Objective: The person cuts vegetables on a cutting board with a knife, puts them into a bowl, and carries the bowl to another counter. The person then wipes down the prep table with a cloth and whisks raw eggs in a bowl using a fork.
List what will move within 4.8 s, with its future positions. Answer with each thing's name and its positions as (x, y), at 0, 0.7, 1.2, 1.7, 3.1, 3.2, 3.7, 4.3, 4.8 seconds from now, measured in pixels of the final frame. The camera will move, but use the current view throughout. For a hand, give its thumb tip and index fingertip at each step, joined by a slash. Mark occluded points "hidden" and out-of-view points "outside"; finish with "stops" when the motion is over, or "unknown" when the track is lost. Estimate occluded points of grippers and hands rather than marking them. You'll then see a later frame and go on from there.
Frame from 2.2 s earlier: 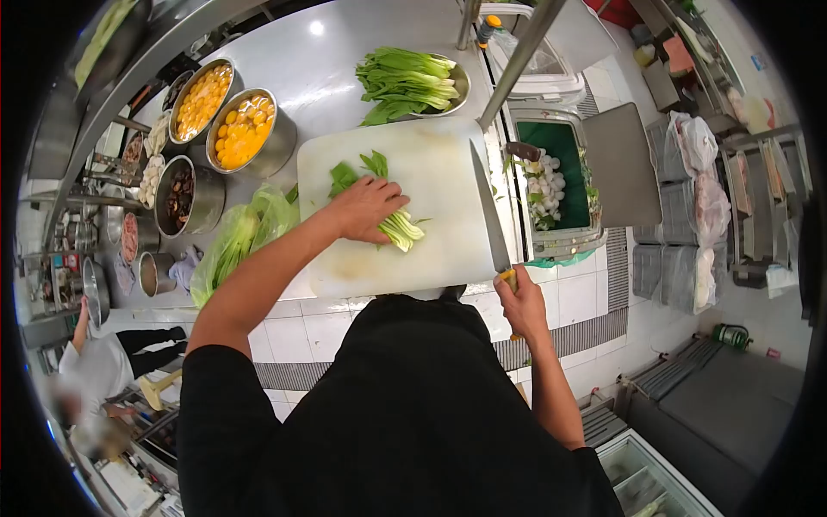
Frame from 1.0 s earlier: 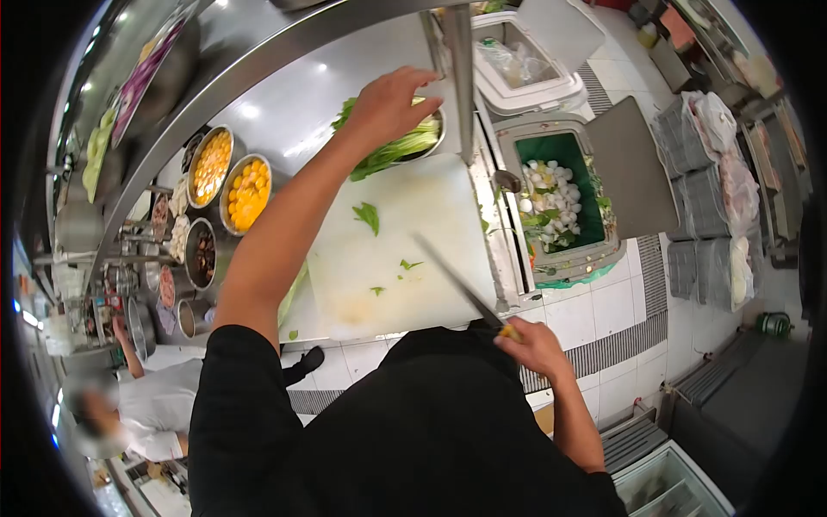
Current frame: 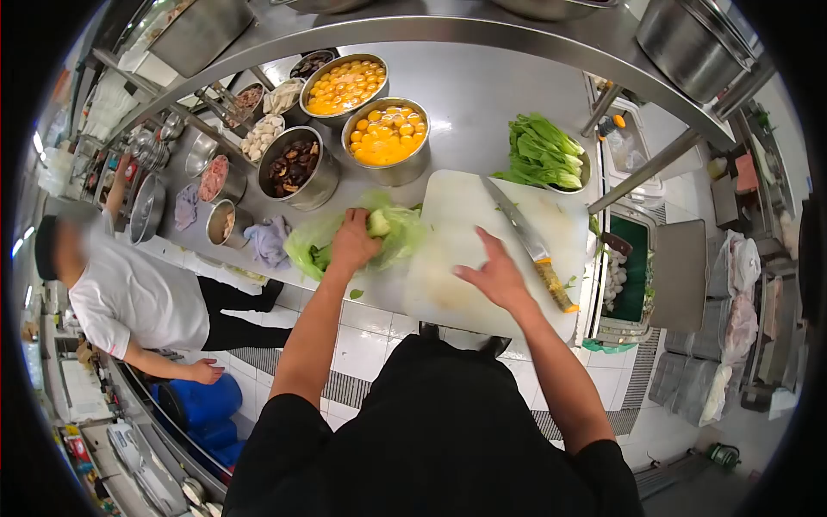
knife with yellow handle: (530, 243) (530, 243) (530, 243) (530, 243) (502, 260) (501, 253) (516, 295) (586, 303) (568, 314)
green plastic bag: (355, 242) (591, 264) (650, 206) (628, 146) stops
head of bok choy: (359, 237) (521, 191) (517, 234) (491, 242) (465, 272) (468, 272) (408, 217) (447, 261) (493, 252)
left hand: (376, 233)/(366, 209) (462, 169)/(467, 153) (449, 216)/(444, 205) (418, 253)/(413, 239) (487, 284)/(482, 264) (487, 285)/(484, 263) (388, 259)/(380, 227) (437, 286)/(437, 264) (488, 290)/(487, 264)
right hand: (459, 266)/(478, 229) (678, 298)/(680, 290) (710, 165)/(710, 157) (683, 218)/(676, 216) (512, 296)/(522, 293) (512, 290)/(523, 286) (523, 332)/(531, 320) (575, 332)/(586, 323) (563, 350)/(572, 339)

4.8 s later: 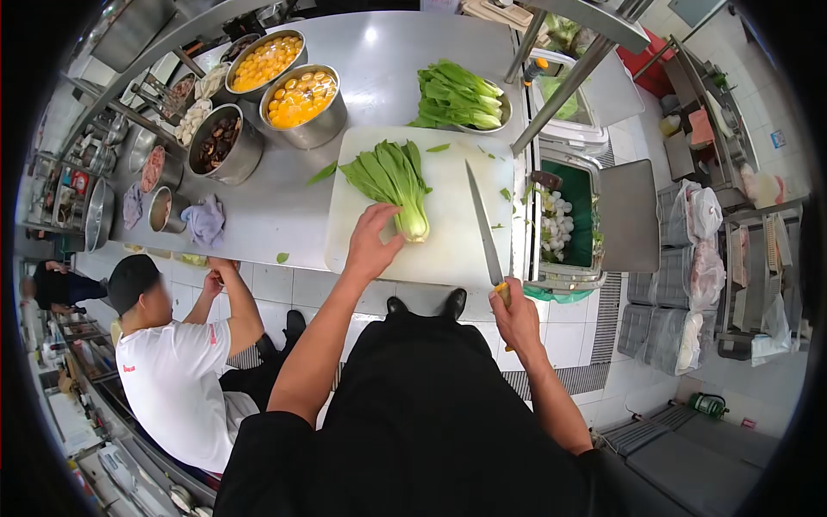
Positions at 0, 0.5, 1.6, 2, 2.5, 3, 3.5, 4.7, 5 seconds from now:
knife with yellow handle: (488, 246) (449, 258) (436, 200) (426, 255) (397, 219) (439, 224) (423, 230) (418, 252) (413, 250)
left hand: (402, 232)/(398, 205) (417, 238)/(414, 219) (396, 252)/(396, 230) (401, 249)/(402, 233) (400, 247)/(402, 229) (398, 238)/(397, 223) (411, 231)/(411, 217) (399, 250)/(397, 237) (399, 248)/(396, 236)
right hand: (494, 290)/(505, 278) (471, 304)/(480, 297) (451, 241)/(461, 235) (450, 294)/(460, 286) (420, 253)/(429, 247) (456, 268)/(467, 260) (440, 268)/(451, 263) (439, 285)/(448, 278) (435, 285)/(447, 277)

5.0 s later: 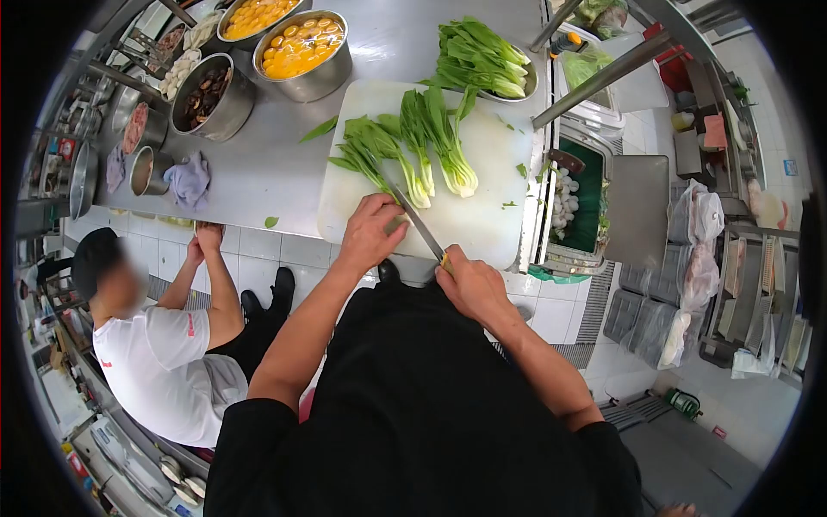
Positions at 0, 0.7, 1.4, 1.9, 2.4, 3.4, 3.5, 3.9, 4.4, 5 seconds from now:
knife with yellow handle: (420, 226) (441, 187) (491, 221) (484, 226) (495, 178) (492, 198) (486, 180) (529, 210) (532, 245) (538, 252)
head of bok choy: (397, 155) (406, 151) (430, 155) (432, 155) (432, 155) (440, 151) (443, 147) (445, 159) (442, 164) (414, 172)
left hand: (403, 221)/(401, 207) (411, 207)/(411, 193) (460, 215)/(469, 199) (464, 212)/(470, 201) (454, 216)/(460, 205) (482, 197)/(486, 188) (481, 197)/(484, 189) (420, 168)/(426, 158) (490, 173)/(507, 151) (399, 195)/(452, 163)
right hand: (441, 266)/(454, 258) (456, 241)/(466, 231) (501, 273)/(512, 266) (491, 263)/(504, 260) (506, 230)/(515, 223) (497, 229)/(507, 228) (490, 208)/(502, 206) (530, 266)/(540, 257) (528, 292)/(533, 290) (526, 303)/(530, 302)

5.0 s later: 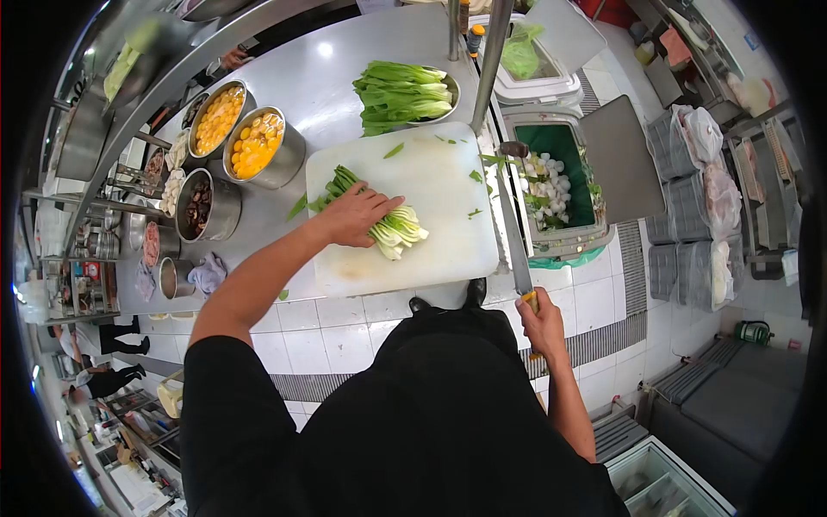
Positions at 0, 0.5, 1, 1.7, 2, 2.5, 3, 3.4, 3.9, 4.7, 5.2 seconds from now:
knife with yellow handle: (516, 246) (515, 244) (541, 237) (539, 235) (543, 232) (519, 263) (516, 270) (545, 270) (599, 287) (564, 177) (580, 254)
head of bok choy: (375, 217) (393, 203) (400, 91) (392, 104) stops
light purple cloth: (208, 274) (208, 274) (208, 274) (208, 274) (208, 274) (245, 246) (313, 297) (339, 223) (509, 165) (496, 168) (549, 311)
left hand: (369, 241)/(402, 197) (412, 201)/(413, 183) (405, 82)/(413, 67) (468, 81)/(471, 51) (291, 211)/(288, 207) (249, 252)/(240, 245) (298, 303)/(302, 292) (343, 224)/(325, 208) (511, 156)/(499, 149) (518, 155)/(512, 134) (546, 306)/(543, 292)
right hand: (519, 298)/(527, 296) (519, 290)/(528, 286) (545, 288)/(552, 284) (549, 277)/(553, 275) (548, 273)/(550, 275) (516, 311)/(520, 318) (509, 323)/(513, 328) (543, 321)/(547, 323) (596, 324)/(597, 324) (589, 216)/(593, 217) (588, 305)/(591, 309)

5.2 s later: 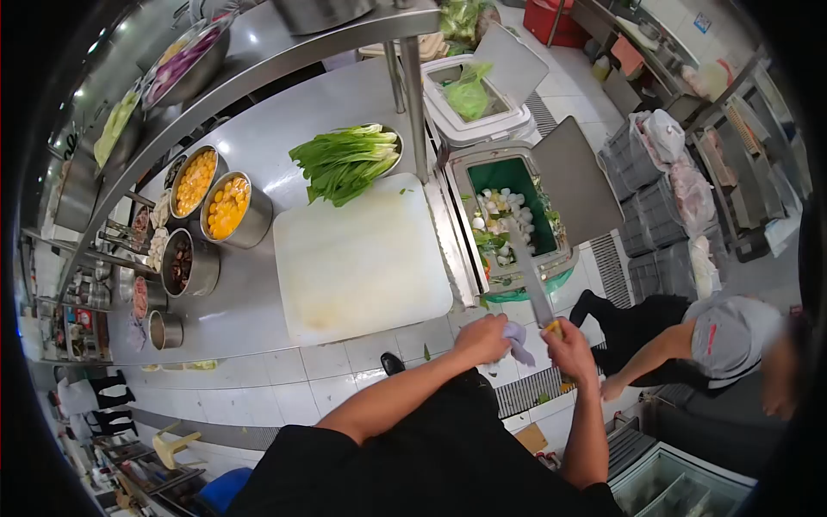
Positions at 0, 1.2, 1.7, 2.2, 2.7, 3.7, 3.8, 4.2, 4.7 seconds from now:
knife with yellow handle: (532, 282) hidden hidden (477, 222) (477, 222) hidden hidden hidden hidden
head of bok choy: (345, 162) (345, 162) (345, 162) (287, 184) (216, 394) (174, 476) (177, 477) (149, 465) (126, 441)
steel bowl of greens: (367, 155) (361, 159) (360, 152) (310, 186) (235, 388) (180, 466) (182, 467) (152, 456) (130, 434)
light purple cloth: (516, 341) (246, 301) (246, 301) (246, 301) (246, 301) hidden hidden hidden hidden
left hand: (505, 336)/(501, 323) (371, 232)/(372, 223) (359, 160)/(362, 156) (301, 204)/(302, 201) (226, 415)/(227, 408) (173, 474)/(173, 473) (175, 474)/(175, 474) (146, 465)/(148, 465) (124, 442)/(126, 441)
right hand: (544, 330)/(549, 333) (350, 136)/(354, 124) (351, 132)/(367, 120) (327, 151)/(334, 137) (222, 299)/(225, 286) (137, 417)/(140, 415) (137, 416)/(140, 413) (174, 381)/(177, 379) (152, 384)/(156, 384)

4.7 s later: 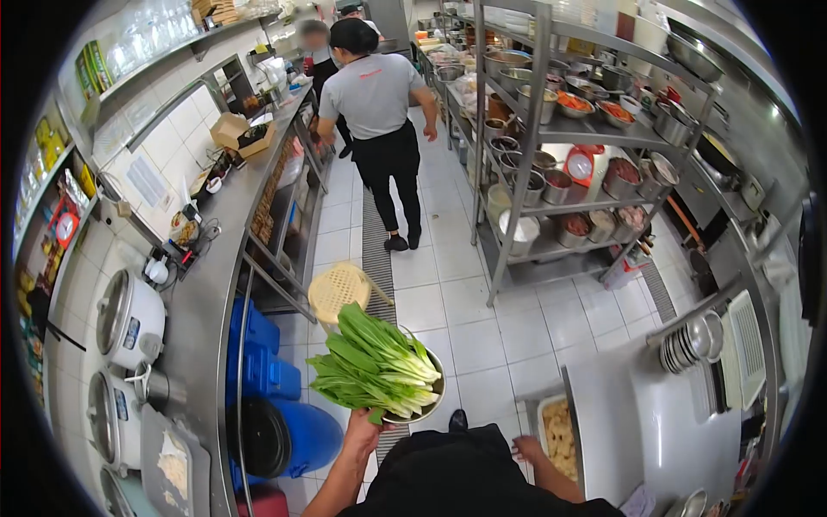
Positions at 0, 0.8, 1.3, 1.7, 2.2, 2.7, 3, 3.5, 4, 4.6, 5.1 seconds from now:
head of bok choy: (376, 367) (390, 167) (416, 119) (436, 94) (470, 82) (502, 84) (519, 87) (529, 87) (537, 95) stops
steel bowl of greens: (398, 377) (399, 176) (424, 126) (440, 99) (465, 85) (492, 85) (509, 87) (520, 88) (533, 94) stops
steel colander: hidden hidden (535, 87) (535, 87) (535, 87) (535, 87) (534, 91) (532, 95) (478, 69) (468, 71) (465, 86)
left hand: (382, 400)/(382, 391) (387, 187)/(391, 190) (413, 133)/(415, 136) (430, 103)/(433, 106) (457, 84)/(459, 89) (491, 68)/(498, 73) (529, 87)/(524, 89) (531, 91)/(532, 93) (461, 66)/(466, 70) (452, 68)/(456, 71) (452, 79)/(459, 85)
right hand: (512, 436)/(511, 439) (504, 310)/(503, 315) (476, 211)/(476, 217) (468, 183)/(468, 189) (471, 93)/(480, 98) (491, 93)/(499, 94) (500, 92)/(512, 97) (512, 92)/(522, 97) (533, 98)/(537, 101) (533, 104)/(537, 110) (477, 101)/(479, 103)

